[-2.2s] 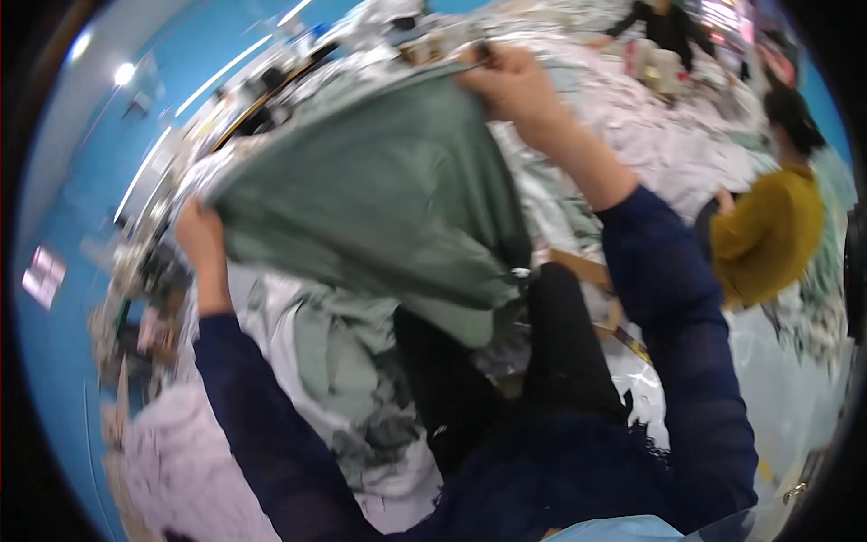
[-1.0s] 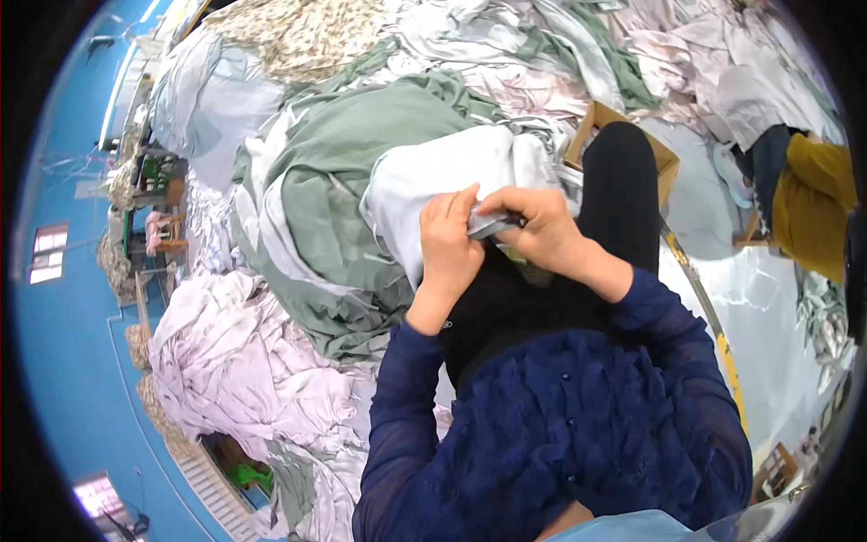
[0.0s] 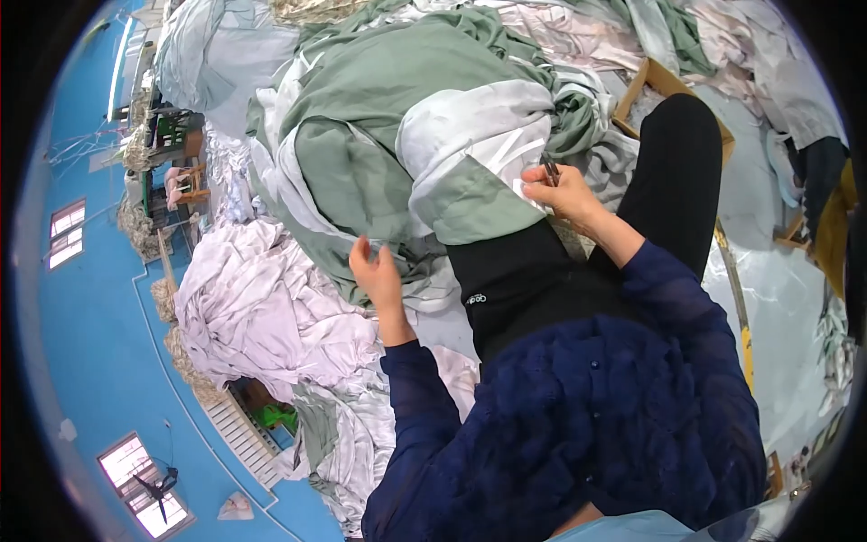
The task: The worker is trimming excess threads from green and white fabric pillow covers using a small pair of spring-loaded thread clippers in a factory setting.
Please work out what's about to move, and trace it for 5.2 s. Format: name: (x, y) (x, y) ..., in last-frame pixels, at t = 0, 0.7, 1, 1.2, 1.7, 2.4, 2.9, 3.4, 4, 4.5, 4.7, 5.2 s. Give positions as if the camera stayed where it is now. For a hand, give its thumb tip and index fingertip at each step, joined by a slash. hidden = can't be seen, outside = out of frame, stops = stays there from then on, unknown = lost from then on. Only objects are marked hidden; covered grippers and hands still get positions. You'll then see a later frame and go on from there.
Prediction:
green and white fabric cover: (433, 149) (430, 144) (433, 140) (441, 130) (449, 128) (455, 120) (454, 118) (453, 120) (459, 113) stops
small black thread clippers: (550, 169) (507, 186) (577, 153) (685, 104) (547, 157) (573, 147) (575, 145) (575, 141) hidden hidden hidden hidden
left hand: (384, 250)/(366, 242) (470, 191)/(471, 163) (467, 190)/(469, 164) (481, 192)/(481, 158) (496, 195)/(498, 185) (552, 194)/(545, 162) (549, 168)/(531, 151) (526, 164)/(521, 162) (525, 195)/(528, 190) stops
right hand: (522, 191)/(521, 181) (500, 196)/(506, 189) (563, 151)/(567, 150) (679, 106)/(680, 98) (540, 171)/(543, 160) (565, 148)/(571, 152) (563, 148)/(570, 149) (562, 146)/(568, 148) (548, 179)/(553, 194) (530, 184)/(536, 195) stops

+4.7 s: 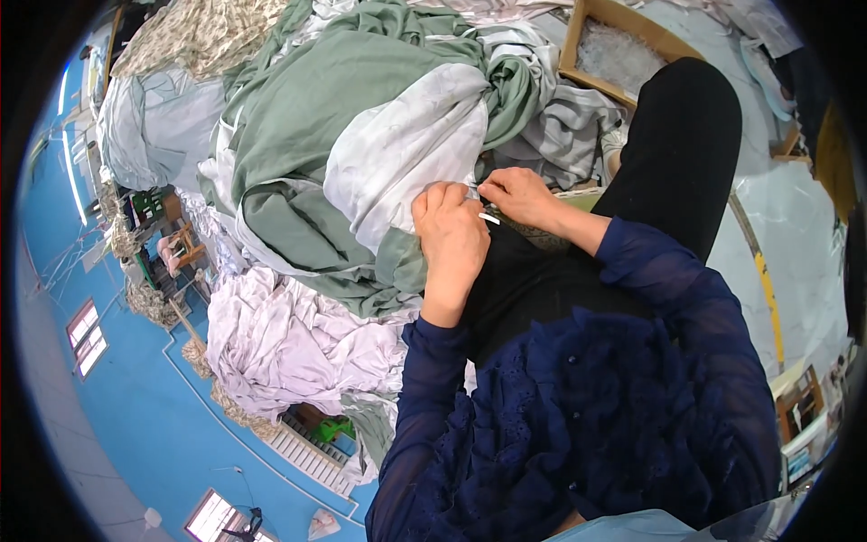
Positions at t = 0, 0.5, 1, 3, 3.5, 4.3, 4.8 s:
green and white fabric cover: (383, 142) (385, 137) (386, 138) (371, 155) (301, 362) (367, 317) (375, 218)
small black thread clippers: hidden hidden hidden (483, 143) hidden hidden (519, 254)
left hand: (475, 216)/(480, 207) (474, 216)/(479, 206) (476, 212)/(478, 205) (357, 245)/(358, 235) outside (352, 347)/(279, 344) (404, 240)/(404, 228)
right hand: (480, 188)/(491, 191) (478, 186)/(487, 189) (483, 177)/(493, 183) (476, 162)/(456, 149) (373, 21)/(376, 17) (356, 395)/(365, 377) (517, 264)/(519, 251)

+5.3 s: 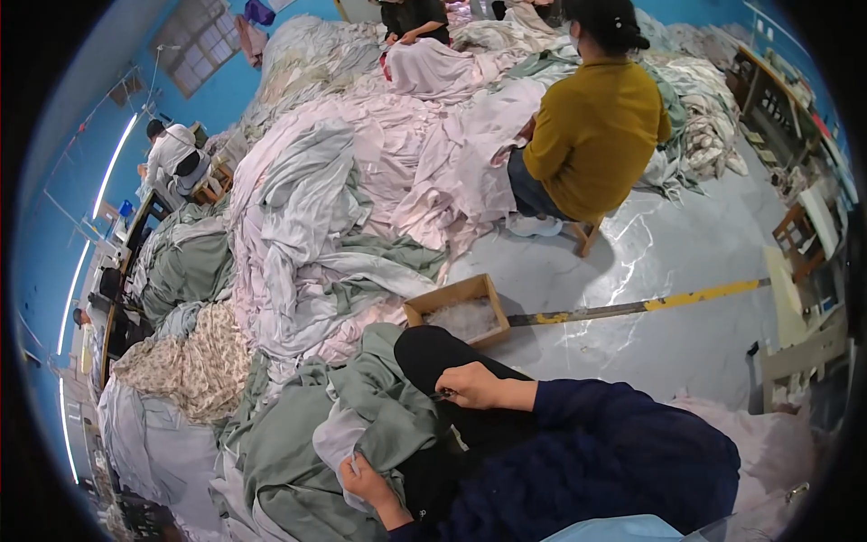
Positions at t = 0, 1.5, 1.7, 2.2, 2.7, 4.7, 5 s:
green and white fabric cover: (339, 440) (330, 429) (318, 412) (318, 404) (319, 403) (318, 398) (320, 394)
small black thread clippers: (446, 393) (438, 380) (428, 328) (394, 104) (342, 22) (431, 334) (428, 337)
left hand: (358, 455)/(356, 457) (323, 460)/(322, 461) (286, 425)/(287, 426) (341, 410)/(336, 402) stops
right hand: (448, 396)/(442, 390) (436, 381)/(431, 374) (376, 282)/(360, 249) (381, 110)/(365, 78) (338, 26)/(334, 1) (433, 340)/(432, 333) (434, 341)/(428, 331)

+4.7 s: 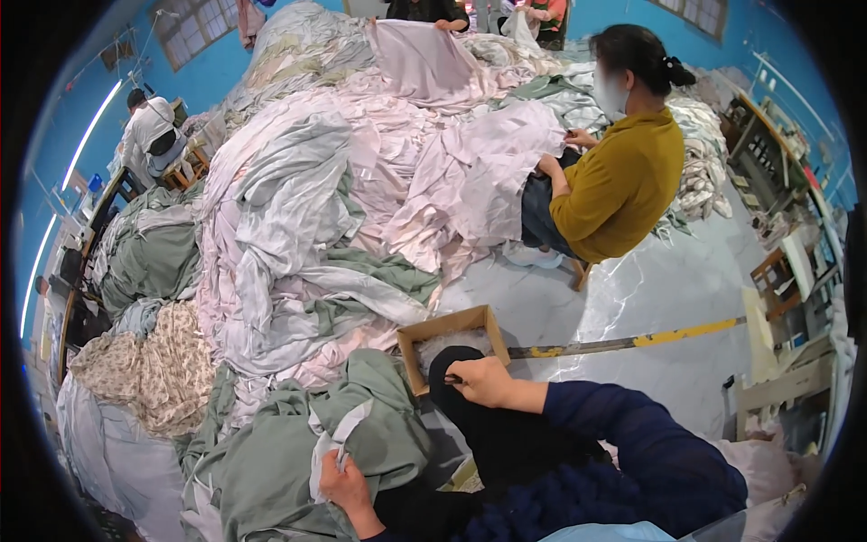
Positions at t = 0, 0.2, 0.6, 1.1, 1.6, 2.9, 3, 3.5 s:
green and white fabric cover: (318, 447) (320, 442) (318, 441) (319, 444) (317, 448) (326, 432) stops

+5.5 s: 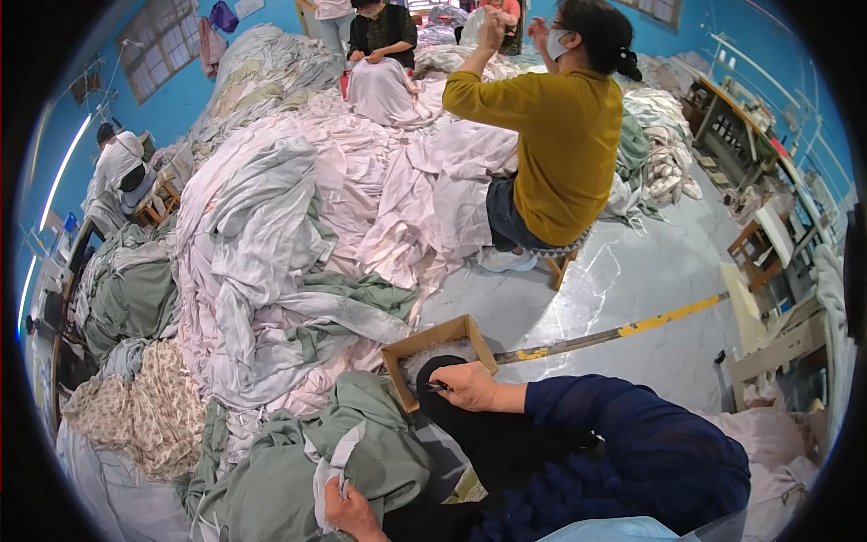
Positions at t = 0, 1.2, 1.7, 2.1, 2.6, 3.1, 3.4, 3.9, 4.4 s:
green and white fabric cover: (322, 463) outside outside outside outside outside outside outside outside
small black thread clippers: (438, 386) (393, 457) (372, 533) (395, 524) (418, 533) (416, 531) (417, 530) (408, 510) (392, 493)
left hand: (345, 488)/(341, 482) outside outside outside outside outside outside outside outside
right hand: (441, 392)/(435, 381) (391, 464)/(381, 461) outside (398, 533)/(386, 529) (422, 541)/(407, 533) (420, 538)/(412, 530) (419, 537)/(414, 529) (417, 525)/(396, 513) (395, 496)/(388, 493)

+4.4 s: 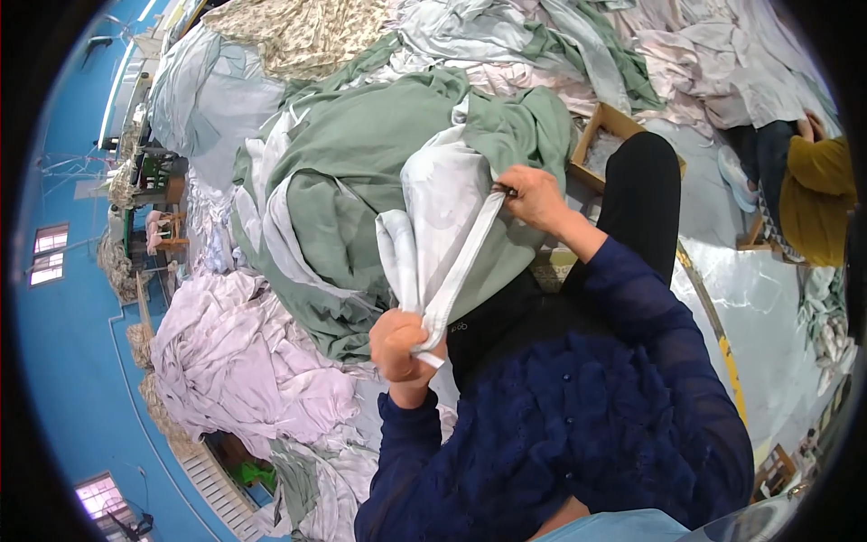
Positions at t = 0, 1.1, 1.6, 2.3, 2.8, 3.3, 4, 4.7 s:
green and white fabric cover: (420, 196) (442, 206) (441, 207) (436, 197) (437, 179) (438, 180) (435, 168) (436, 173)
small black thread clippers: (505, 190) (583, 170) (584, 173) (542, 221) (498, 277) (509, 163) (533, 149) (502, 160)
left hand: (430, 312)/(420, 329) (313, 331)/(317, 353) (338, 313)/(337, 329) (403, 281)/(396, 279) (490, 221)/(485, 241) (480, 244)/(478, 256) stops
right hand: (505, 195)/(502, 186) (575, 170)/(576, 166) (572, 174)/(576, 173) (540, 229)/(548, 220) (486, 285)/(490, 271) (491, 173)/(503, 177) (515, 152)/(516, 161) (487, 165)/(494, 167)

